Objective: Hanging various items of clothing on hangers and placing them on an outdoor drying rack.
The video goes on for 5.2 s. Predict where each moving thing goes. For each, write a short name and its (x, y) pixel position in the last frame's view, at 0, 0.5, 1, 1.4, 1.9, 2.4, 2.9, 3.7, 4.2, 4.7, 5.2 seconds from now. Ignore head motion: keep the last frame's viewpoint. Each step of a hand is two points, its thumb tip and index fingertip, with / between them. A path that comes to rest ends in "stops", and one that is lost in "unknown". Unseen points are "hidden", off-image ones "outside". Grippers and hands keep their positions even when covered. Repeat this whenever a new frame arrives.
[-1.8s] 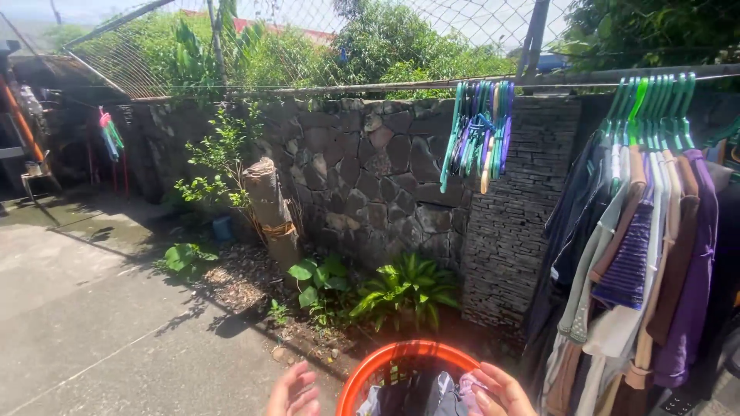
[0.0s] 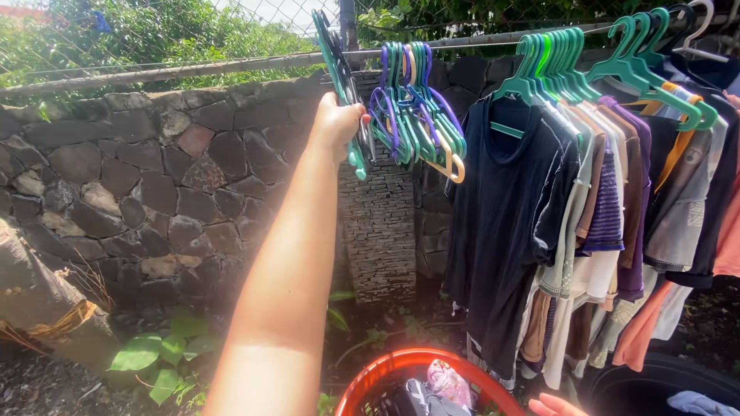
dark metal hanger: (356, 102) (328, 103) (302, 169) (429, 404) outside outside outside outside outside outside (725, 397)
light turquoise plastic hanger: (343, 104) (317, 115) (295, 195) (419, 385) outside outside outside outside stops
green plastic hanger: (349, 98) (323, 109) (295, 174) (432, 393) outside outside outside outside stops
black T-shirt: hidden hidden (632, 399) (632, 399) (632, 399) (632, 399) (632, 399) (647, 410) outside outside (720, 385)
left hand: (361, 110)/(357, 102) (335, 129)/(309, 98) (312, 221)/(304, 202) outside/(413, 406) outside outside outside outside outside outside (668, 393)/(659, 368)

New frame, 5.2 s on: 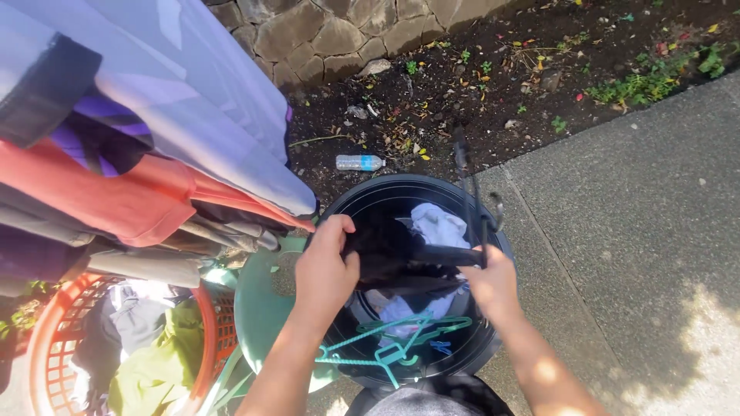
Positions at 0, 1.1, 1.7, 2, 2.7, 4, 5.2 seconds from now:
dark metal hanger: (476, 220) (531, 269) (423, 211) (411, 216) (324, 224) (374, 196) hidden
black T-shirt: (393, 254) (406, 267) (400, 265) (391, 262) (384, 237) (406, 240) (382, 69)
left hand: (358, 259)/(351, 230) (374, 249)/(375, 220) (393, 228)/(382, 224) (376, 238)/(361, 244) (301, 245)/(303, 228) (322, 224)/(307, 184) (137, 69)/(163, 67)
right hand: (452, 265)/(457, 258) (574, 279)/(556, 279) (431, 251)/(433, 240) (420, 239)/(417, 226) (478, 204)/(466, 164) (477, 203)/(478, 187) unknown

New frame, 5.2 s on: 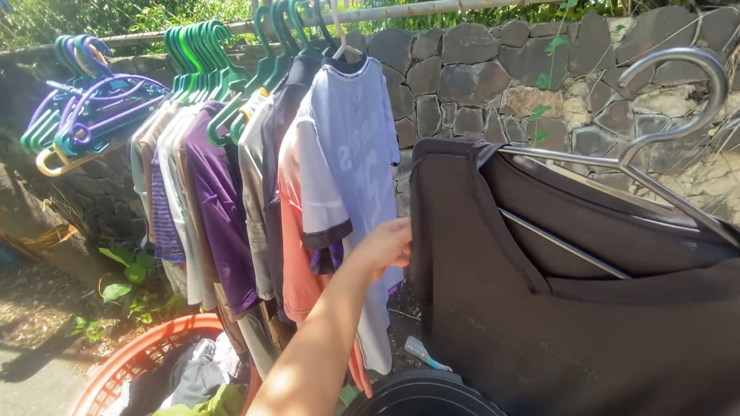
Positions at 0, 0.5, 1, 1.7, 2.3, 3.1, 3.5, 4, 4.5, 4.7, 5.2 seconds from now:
light turquoise plastic hanger: outside outside outside outside outside outside outside outside outside (509, 375) (648, 289)
black T-shirt: (567, 318) (545, 309) (533, 204) (499, 180) (469, 158) stops
gray polo shirt: (446, 413) (446, 413) (446, 413) (446, 413) (446, 413) (446, 413) (446, 413) outside (487, 401) (494, 382) (562, 356)
left hand: (420, 229)/(426, 230) (384, 185)/(378, 182) (402, 198)/(381, 172) (416, 325)/(421, 305) outside outside outside outside (448, 397)/(449, 379) (483, 339)/(487, 319) outside/(499, 373)

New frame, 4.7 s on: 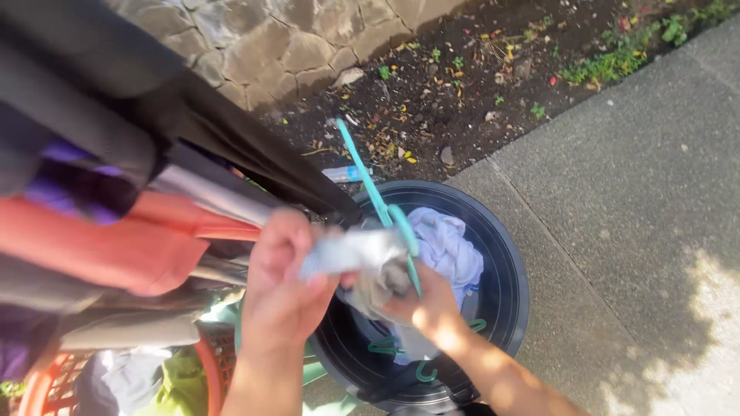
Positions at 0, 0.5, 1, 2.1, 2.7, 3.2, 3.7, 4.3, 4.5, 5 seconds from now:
light turquoise plastic hanger: (385, 220) (437, 59) (490, 49) (494, 82) (566, 190) (525, 258) (460, 236) (457, 228) (404, 227) (411, 229)
gray polo shirt: (370, 272) (407, 196) (448, 226) (440, 243) (440, 258) (407, 265) (458, 283) (403, 260) (439, 263) (435, 284)
left hand: (318, 273)/(308, 239) (417, 277)/(375, 232) (411, 271)/(391, 209) (406, 251)/(402, 236) (360, 227)/(374, 230) (371, 231)/(381, 190) (434, 226)/(429, 207) (399, 215)/(392, 194) (357, 225)/(351, 215) (366, 228)/(359, 213)
right hand: (384, 297)/(392, 263) (433, 158)/(424, 162) (477, 144)/(482, 153) (468, 174)/(459, 171) (553, 211)/(546, 217) (592, 280)/(571, 262) (499, 245)/(498, 227) (507, 183)/(486, 181) (542, 154)/(529, 158) (551, 234)/(537, 156)

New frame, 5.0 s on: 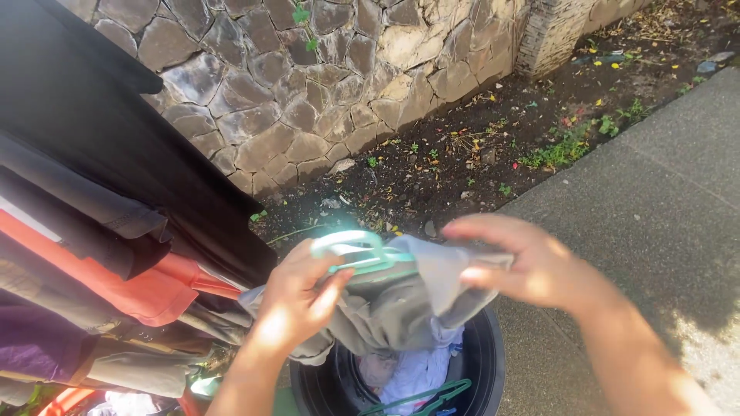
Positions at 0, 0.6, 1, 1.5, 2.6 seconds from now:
light turquoise plastic hanger: (370, 261) (472, 238) (476, 209) (437, 199) (198, 43)
gray polo shirt: (393, 306) (437, 300) (424, 277) (450, 265) (310, 168)
left hand: (346, 271)/(341, 260) (328, 264)/(308, 221) (272, 222)/(263, 202) (376, 256)/(376, 224) (211, 119)/(114, 58)
right hand: (469, 267)/(453, 217) (555, 142)/(540, 187) (529, 117)/(536, 161) (441, 104)/(451, 141) (297, 97)/(284, 70)

